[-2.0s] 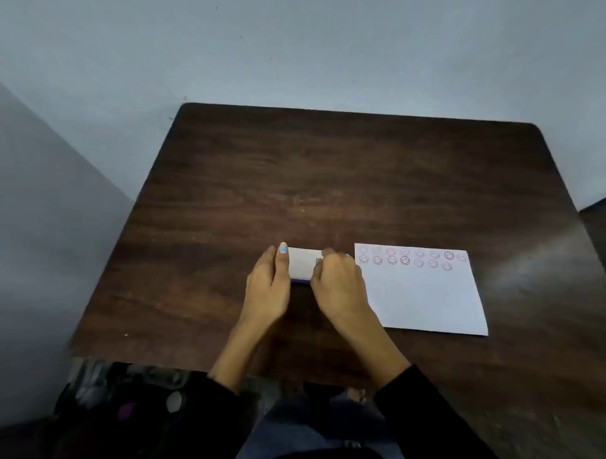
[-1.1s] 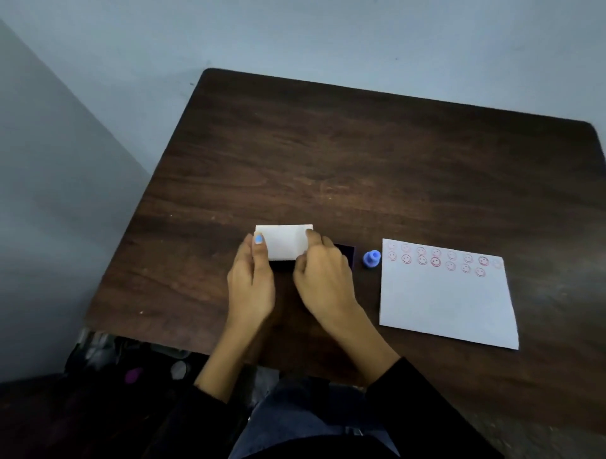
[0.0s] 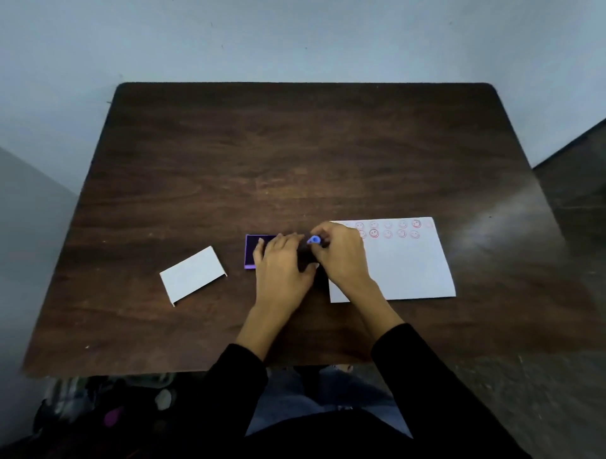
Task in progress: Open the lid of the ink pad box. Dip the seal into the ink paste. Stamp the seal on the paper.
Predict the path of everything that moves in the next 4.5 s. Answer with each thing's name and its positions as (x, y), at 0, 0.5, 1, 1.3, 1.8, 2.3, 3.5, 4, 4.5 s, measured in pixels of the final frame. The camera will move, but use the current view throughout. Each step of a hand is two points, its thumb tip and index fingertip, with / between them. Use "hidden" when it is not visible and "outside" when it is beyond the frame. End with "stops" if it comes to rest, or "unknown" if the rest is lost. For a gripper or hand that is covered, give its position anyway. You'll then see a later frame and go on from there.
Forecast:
small blue stamp: (314, 240) (311, 241) (315, 233) (326, 211) (322, 203) (266, 245) (263, 250) (264, 246) (436, 217)
round blue stamp cap: hidden (309, 246) (310, 241) (320, 258) (321, 272) stops
left hand: (314, 262)/(300, 234) (318, 246)/(303, 232) (317, 242)/(305, 234) (326, 262)/(314, 246) (309, 269)/(258, 221) (272, 273)/(253, 225) (268, 269)/(256, 229) (269, 272)/(256, 226) (351, 263)/(334, 220)
right hand: (313, 243)/(311, 238) (304, 232)/(315, 228) (314, 236)/(312, 221) (328, 212)/(325, 196) (328, 206)/(321, 195) (267, 248)/(263, 234) (264, 251)/(261, 240) (263, 250)/(265, 241) (432, 216)/(437, 211)

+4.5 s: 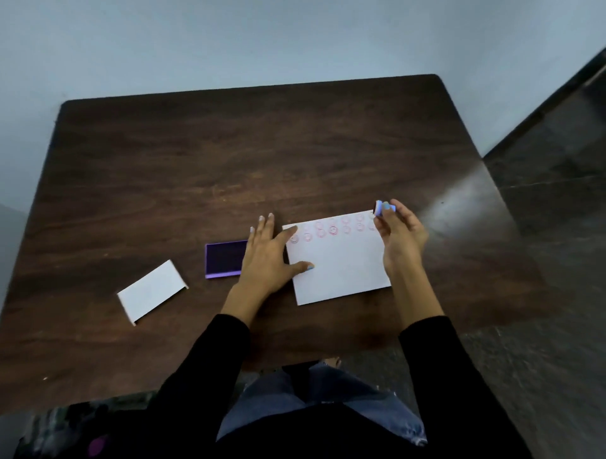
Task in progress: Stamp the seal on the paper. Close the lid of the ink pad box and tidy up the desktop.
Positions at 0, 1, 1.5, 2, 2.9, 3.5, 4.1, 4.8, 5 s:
small blue stamp: (384, 208) (393, 224) (390, 223) (385, 224) (385, 224) (419, 213) (456, 207) (419, 186) (318, 184)
round blue stamp cap: (281, 274) (281, 274) (281, 274) (281, 274) (281, 274) (281, 274) (281, 274) (253, 240) (242, 231)
left hand: (311, 262)/(291, 221) (336, 263)/(321, 214) (323, 266)/(306, 211) (319, 266)/(304, 212) (318, 265)/(303, 212) (318, 266)/(303, 213) (284, 291)/(273, 264) (259, 244)/(251, 234) (249, 235)/(239, 223)
right hand: (382, 207)/(387, 202) (393, 219)/(401, 214) (387, 222)/(396, 214) (380, 226)/(389, 217) (377, 223)/(387, 217) (414, 209)/(428, 205) (453, 202)/(459, 206) (417, 184)/(422, 185) (316, 183)/(322, 178)

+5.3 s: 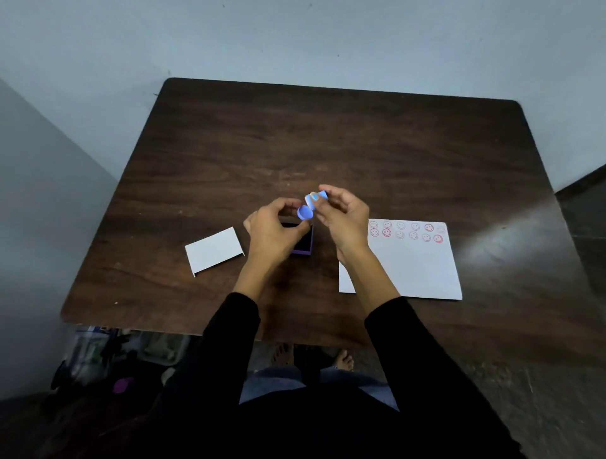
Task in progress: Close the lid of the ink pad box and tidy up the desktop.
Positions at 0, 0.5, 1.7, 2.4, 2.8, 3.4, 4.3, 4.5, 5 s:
white ink pad lid: (214, 250) (214, 250) (214, 250) (215, 248) (223, 238) (284, 231) (289, 234) stops
small blue stamp: (315, 199) (319, 207) (323, 241) stops
left hand: (309, 217)/(305, 203) (317, 218)/(308, 201) (285, 216)/(279, 201) (193, 235)/(173, 250) (201, 228)/(187, 241) (266, 233)/(251, 226) (287, 252)/(265, 226) (288, 251)/(266, 225) (287, 252)/(269, 234)
right hand: (311, 198)/(318, 189) (315, 205)/(318, 196) (319, 248)/(316, 232) (240, 266)/(239, 230) (243, 262)/(244, 227) (292, 257)/(305, 231) (303, 254)/(310, 238) (304, 255)/(312, 239) (299, 260)/(307, 246)

